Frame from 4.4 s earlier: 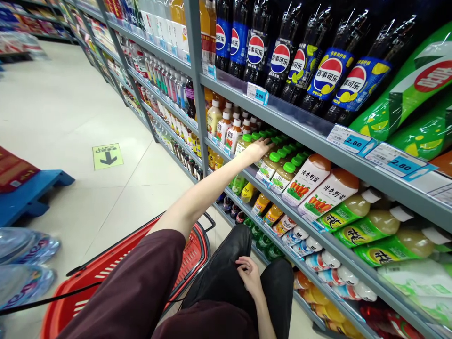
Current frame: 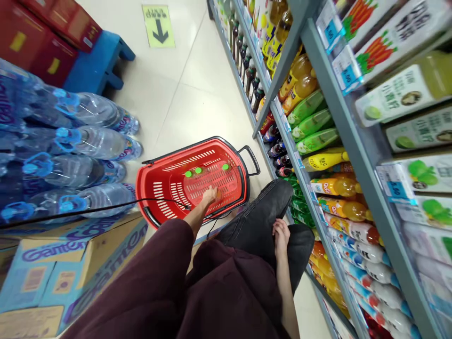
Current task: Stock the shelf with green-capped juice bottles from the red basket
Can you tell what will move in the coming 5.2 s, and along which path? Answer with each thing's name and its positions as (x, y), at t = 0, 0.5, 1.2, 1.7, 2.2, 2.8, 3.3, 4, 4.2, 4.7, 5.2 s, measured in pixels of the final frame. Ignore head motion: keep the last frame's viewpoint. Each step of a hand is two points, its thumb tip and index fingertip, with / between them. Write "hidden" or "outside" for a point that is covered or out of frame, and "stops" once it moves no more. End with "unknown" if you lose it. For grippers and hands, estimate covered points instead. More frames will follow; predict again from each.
green-capped juice bottle: (217, 187) (215, 197) (282, 207) (293, 232) (292, 228) (286, 220) stops
right hand: (276, 225)/(276, 220) (279, 231)/(279, 224) (280, 237)/(285, 223) (283, 233)/(295, 220) (283, 233)/(287, 226) (285, 234)/(282, 229) (283, 234)/(282, 226) (282, 233)/(282, 225) (281, 234)/(283, 226) (279, 235)/(285, 230) (279, 235)/(287, 232)

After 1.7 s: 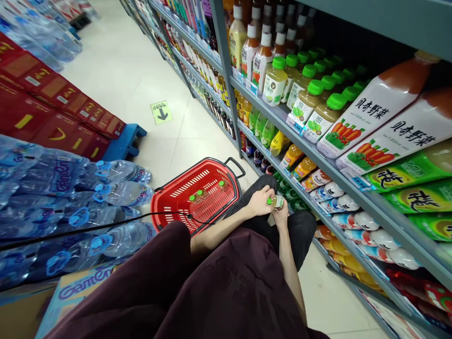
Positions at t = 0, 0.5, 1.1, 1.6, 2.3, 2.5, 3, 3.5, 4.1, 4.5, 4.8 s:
green-capped juice bottle: (275, 202) (271, 197) (266, 194) (266, 193) (265, 193) (266, 193) (266, 193) (265, 193) (263, 193) stops
left hand: (271, 205)/(273, 201) (267, 199)/(274, 189) (268, 191)/(268, 181) (263, 182)/(266, 183) (263, 182)/(264, 184) (263, 182)/(264, 185) (263, 183)/(265, 185) (264, 183)/(265, 185) (262, 183)/(264, 185) (258, 181)/(264, 182) (256, 181)/(264, 181)
right hand: (268, 206)/(278, 196) (267, 205)/(272, 202) (267, 203)/(268, 204) (265, 204)/(267, 202) (265, 204)/(267, 202) (264, 204)/(267, 202) (263, 206)/(270, 204) (262, 206)/(271, 204) (262, 206)/(270, 200) (266, 205)/(270, 200) (264, 205)/(267, 200)

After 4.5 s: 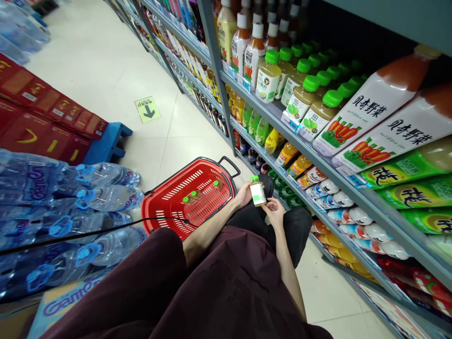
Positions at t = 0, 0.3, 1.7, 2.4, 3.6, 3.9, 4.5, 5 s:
left hand: (254, 180)/(259, 181) (252, 181)/(259, 180) (245, 175)/(254, 178) (245, 174)/(254, 179) (250, 176)/(255, 178) (253, 179)/(255, 178) (250, 177)/(254, 178) (247, 174)/(253, 179)

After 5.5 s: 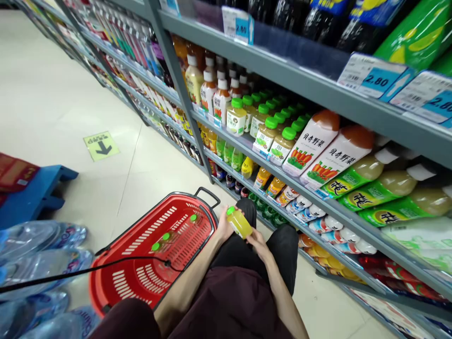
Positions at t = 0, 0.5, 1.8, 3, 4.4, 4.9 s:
green-capped juice bottle: (239, 222) (248, 226) (242, 168) (248, 126) stops
left hand: (230, 204)/(236, 209) (251, 218)/(247, 216) (233, 172)/(245, 162) (243, 119)/(259, 115) (242, 118)/(260, 111) (245, 118)/(261, 111)
right hand: (246, 236)/(243, 230) (255, 230)/(250, 224) (254, 230)/(257, 220) stops

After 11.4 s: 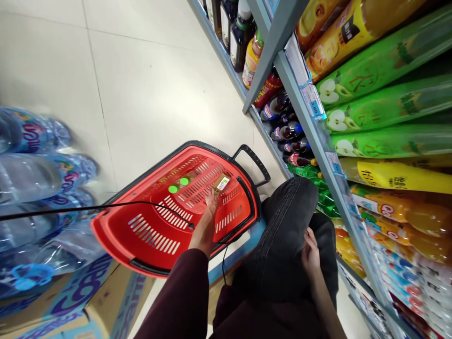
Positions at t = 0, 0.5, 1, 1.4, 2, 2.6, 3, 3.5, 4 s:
green-capped juice bottle: (221, 185) (222, 192) (239, 201) (289, 240) (344, 290) (341, 263) (334, 255) (325, 249) (327, 250)
right hand: (304, 235)/(305, 228) (303, 234)/(303, 225) (307, 243)/(305, 232) (311, 253)/(314, 240) (323, 284)/(339, 269) (333, 270)/(333, 255) (322, 258)/(322, 248) (312, 251)/(315, 244) (312, 252)/(315, 248)

